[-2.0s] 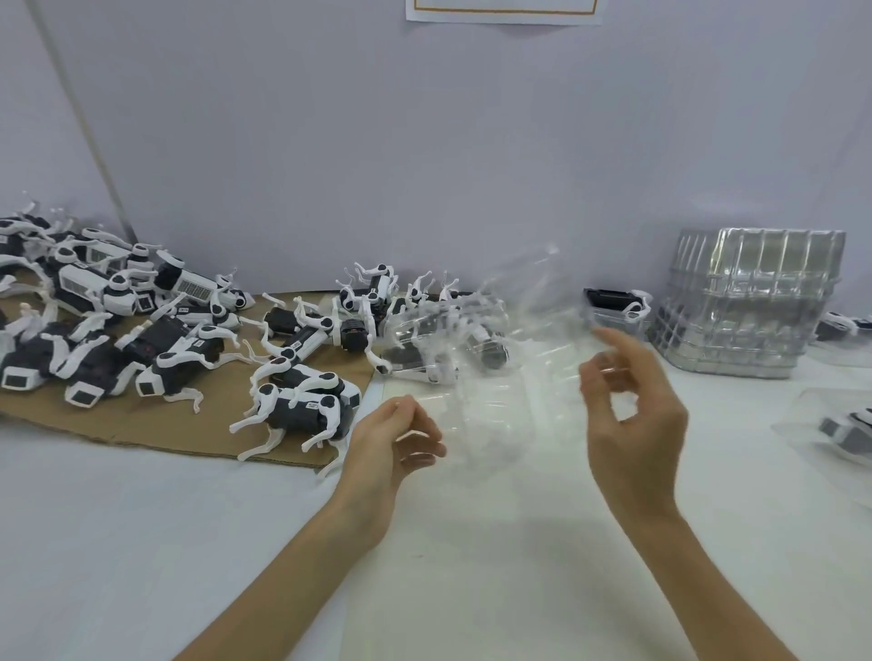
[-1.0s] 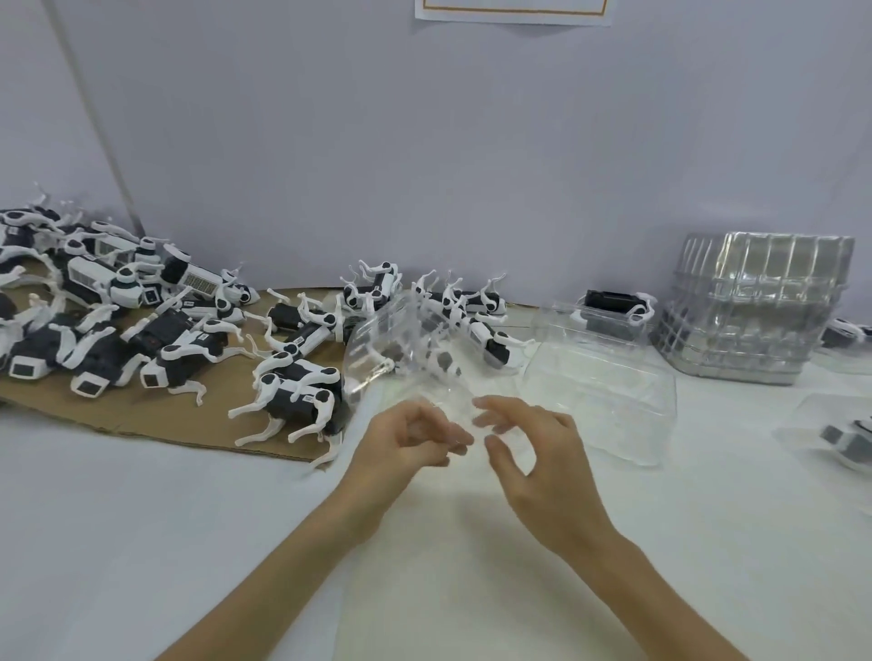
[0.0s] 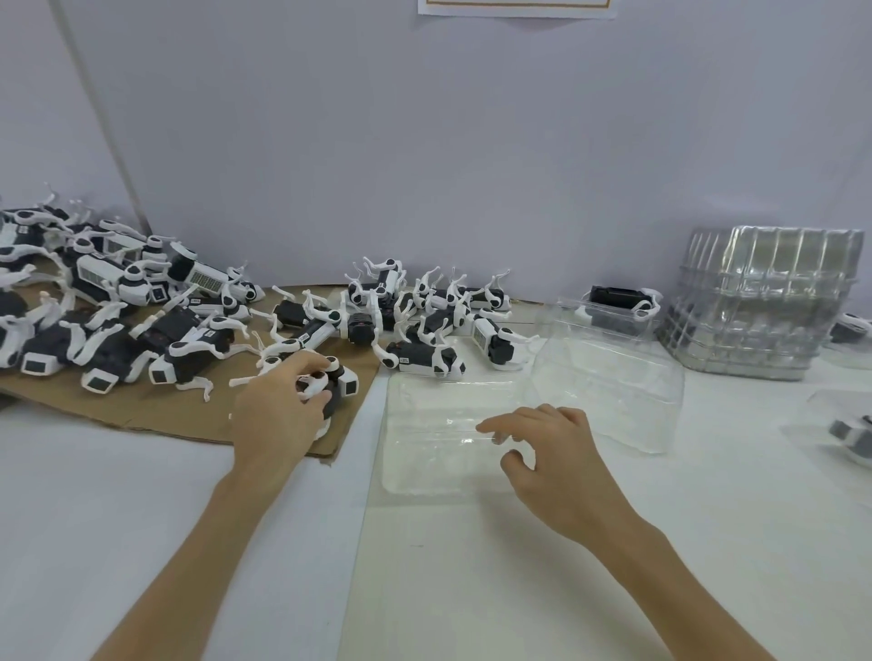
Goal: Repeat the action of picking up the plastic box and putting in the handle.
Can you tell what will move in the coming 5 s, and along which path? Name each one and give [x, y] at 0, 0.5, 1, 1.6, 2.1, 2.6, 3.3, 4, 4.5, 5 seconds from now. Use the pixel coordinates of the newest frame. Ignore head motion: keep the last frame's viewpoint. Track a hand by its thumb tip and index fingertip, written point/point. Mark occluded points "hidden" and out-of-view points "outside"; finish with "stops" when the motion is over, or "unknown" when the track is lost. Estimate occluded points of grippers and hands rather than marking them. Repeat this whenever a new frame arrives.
clear plastic tray: [456, 439] [456, 439] [456, 439] [456, 439] [456, 439] [477, 421] [501, 475] [501, 475] [493, 476] [490, 465]
black and white robot dog toy: [302, 388] [332, 355] [460, 412] [491, 395] [541, 382] [600, 365] [515, 421] [508, 433] [494, 439] [488, 435]
left hand: [320, 388]/[332, 363] [274, 328]/[289, 320] [411, 384]/[433, 369] [461, 399]/[459, 371] [478, 429]/[493, 416] [413, 430]/[432, 395] [449, 432]/[444, 425] [435, 436]/[472, 430] [416, 431]/[461, 435] [433, 431]/[463, 431]
right hand: [508, 448]/[471, 427] [507, 446]/[474, 421] [487, 432]/[481, 384] [528, 383]/[525, 379] [544, 378]/[544, 352] [584, 375]/[583, 348] [519, 434]/[508, 393] [524, 417]/[525, 403] [536, 426]/[518, 387] [529, 419]/[539, 380]

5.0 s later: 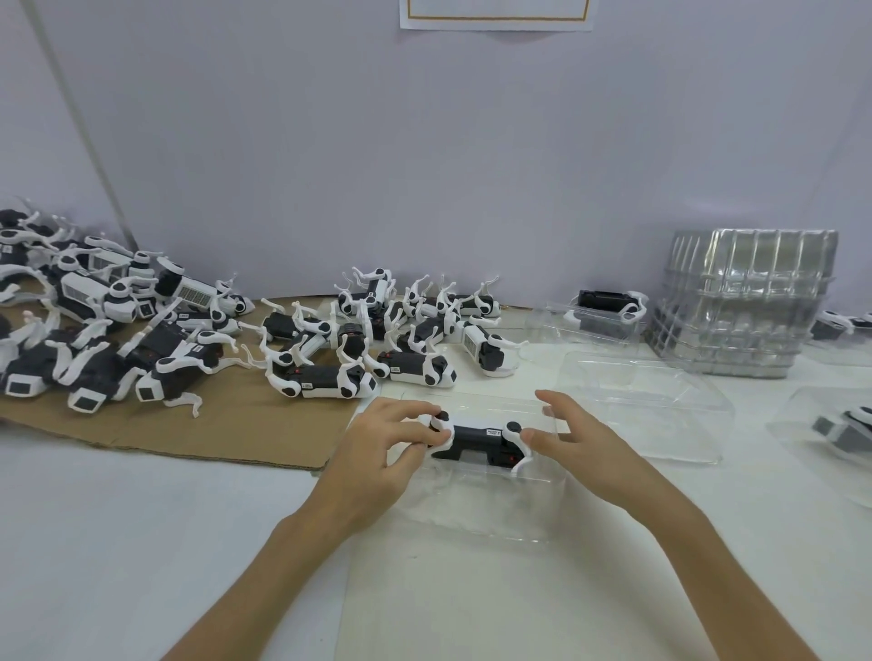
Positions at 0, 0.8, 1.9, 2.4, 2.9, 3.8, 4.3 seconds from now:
clear plastic tray: [482, 473] [452, 414] [535, 477] [679, 488] [849, 473] outside outside
clear plastic tray: [643, 406] [643, 406] [643, 406] [643, 406] [643, 406] [643, 406] [677, 406]
black and white robot dog toy: [478, 443] [446, 412] [530, 449] [670, 465] [847, 456] outside outside
left hand: [424, 440]/[454, 439] [433, 426]/[408, 385] [433, 420]/[443, 409] [437, 447]/[458, 459] [443, 460]/[462, 471] [444, 467]/[464, 477] [447, 469]/[468, 477]
right hand: [519, 425]/[529, 386] [507, 410]/[542, 332] [462, 462]/[434, 422] [547, 471]/[500, 452] [745, 469]/[702, 445] [869, 435]/[837, 405] [635, 419]/[621, 389]

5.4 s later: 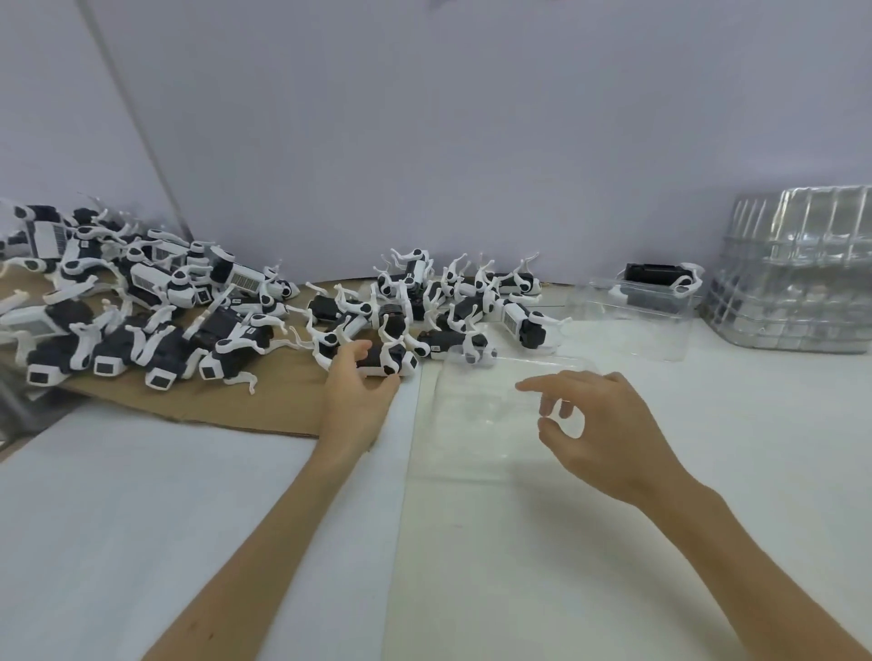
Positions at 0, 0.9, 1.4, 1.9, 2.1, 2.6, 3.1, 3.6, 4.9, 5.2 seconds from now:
clear plastic tray: [507, 416] [488, 433] [488, 433] [503, 444] [504, 461] [512, 469] [523, 473] [536, 467] [524, 436] [514, 382]
black and white robot dog toy: [371, 358] [484, 293] [588, 325] [596, 339] [553, 355] [518, 399] [526, 418] [538, 423] [522, 411] [510, 380]
left hand: [393, 371]/[369, 341] [460, 251]/[483, 270] [512, 279]/[549, 299] [441, 402]/[449, 364] [443, 410]/[459, 378] [445, 410]/[469, 387] [446, 420]/[485, 390] [489, 415]/[507, 395] [482, 412]/[455, 358] [478, 415]/[453, 368]
right hand: [538, 422]/[514, 389] [521, 396]/[548, 321] [570, 361]/[596, 306] [584, 347]/[603, 310] [543, 381]/[562, 351] [520, 411]/[517, 377] [530, 420]/[520, 386] [544, 421]/[535, 397] [569, 384]/[582, 369] [561, 374]/[576, 314]

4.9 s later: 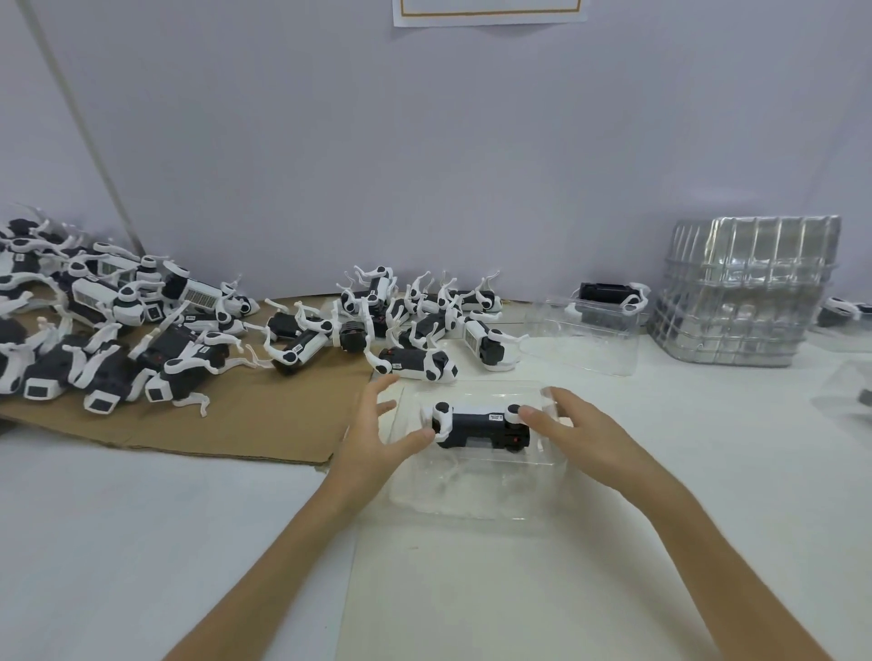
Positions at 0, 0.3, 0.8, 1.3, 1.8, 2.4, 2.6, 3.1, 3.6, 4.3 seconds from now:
clear plastic tray: [477, 454] [465, 401] [458, 404] [453, 400] [461, 438] [466, 464] [470, 486] [480, 486] [472, 479] [448, 454]
black and white robot dog toy: [478, 428] [465, 397] [457, 396] [454, 388] [460, 414] [460, 435] [461, 451] [479, 451] [473, 440] [449, 425]
left hand: [438, 430]/[413, 377] [433, 434]/[412, 386] [431, 439]/[396, 378] [430, 426]/[379, 361] [407, 406]/[389, 385] [424, 407]/[424, 442] [444, 430]/[445, 464] [467, 460]/[483, 445] [432, 453]/[471, 435] [382, 399]/[385, 392]
right hand: [522, 401]/[536, 385] [512, 392]/[528, 333] [507, 401]/[510, 385] [513, 398]/[535, 361] [526, 398]/[542, 376] [480, 423]/[496, 441] [487, 449]/[509, 451] [500, 464]/[511, 445] [495, 437]/[503, 446] [462, 472]/[457, 449]

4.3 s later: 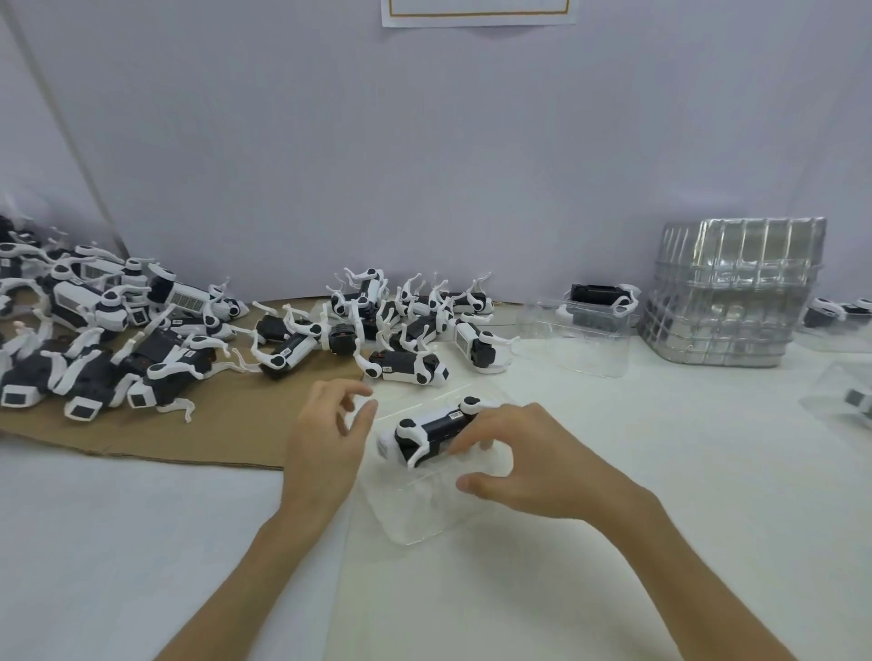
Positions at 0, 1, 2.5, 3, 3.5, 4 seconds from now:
clear plastic tray: [436, 461] [552, 431] [755, 395] stops
clear plastic tray: [574, 337] [574, 337] [577, 318] [520, 308] [423, 388] [451, 474]
black and white robot dog toy: [436, 431] [546, 413] [765, 388] stops
left hand: [371, 403]/[374, 396] [411, 410]/[435, 396] [436, 471]/[447, 446] [437, 472]/[450, 451] [354, 382]/[357, 384] [374, 379]/[395, 377]
right hand: [452, 478]/[447, 454] [429, 422]/[414, 377] [580, 352]/[588, 318] [539, 318]/[553, 314] [483, 449]/[462, 436] [483, 331]/[490, 350]

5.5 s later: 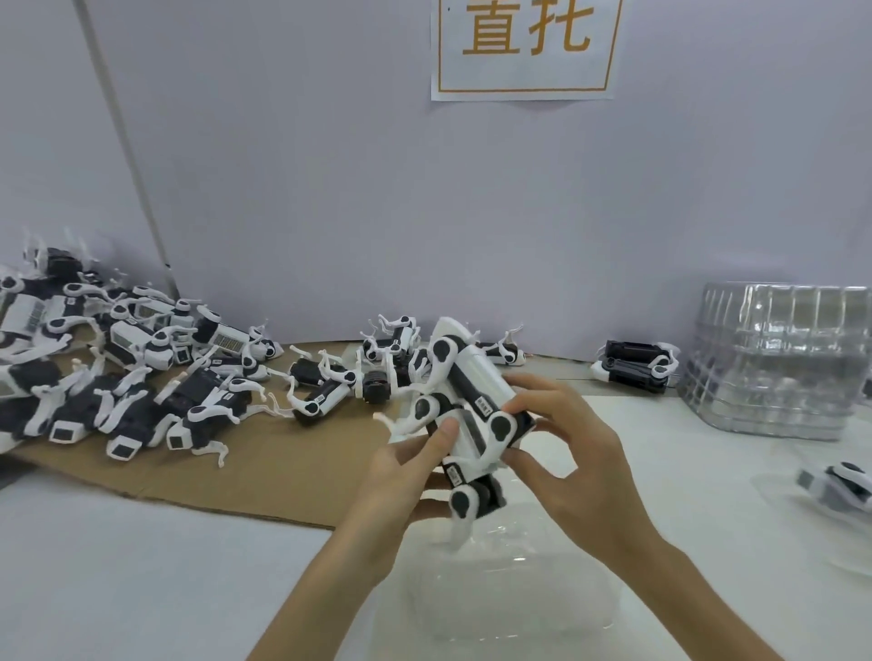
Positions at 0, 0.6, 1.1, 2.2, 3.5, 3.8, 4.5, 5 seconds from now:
clear plastic tray: [515, 579] [515, 579] [515, 579] [515, 579] [503, 578] [524, 588] [546, 602] [502, 541]
black and white robot dog toy: [456, 457] [509, 442] [517, 461] [521, 521] [518, 507] [519, 511] [524, 533] [498, 496]
black and white robot dog toy: [477, 384] [507, 380] [521, 388] [423, 391] stops
left hand: [458, 418]/[474, 437] [480, 452]/[512, 435] [452, 479]/[444, 460] [476, 520]/[481, 477] [477, 503]/[470, 465] [466, 497]/[476, 470] [460, 502]/[484, 514] [430, 474]/[419, 449]
right hand: [499, 448]/[501, 408] [502, 462]/[541, 410] [522, 458]/[550, 406] [518, 512]/[508, 495] [482, 438]/[465, 427] [542, 521]/[513, 491] [540, 529]/[505, 510] [569, 457]/[561, 466]

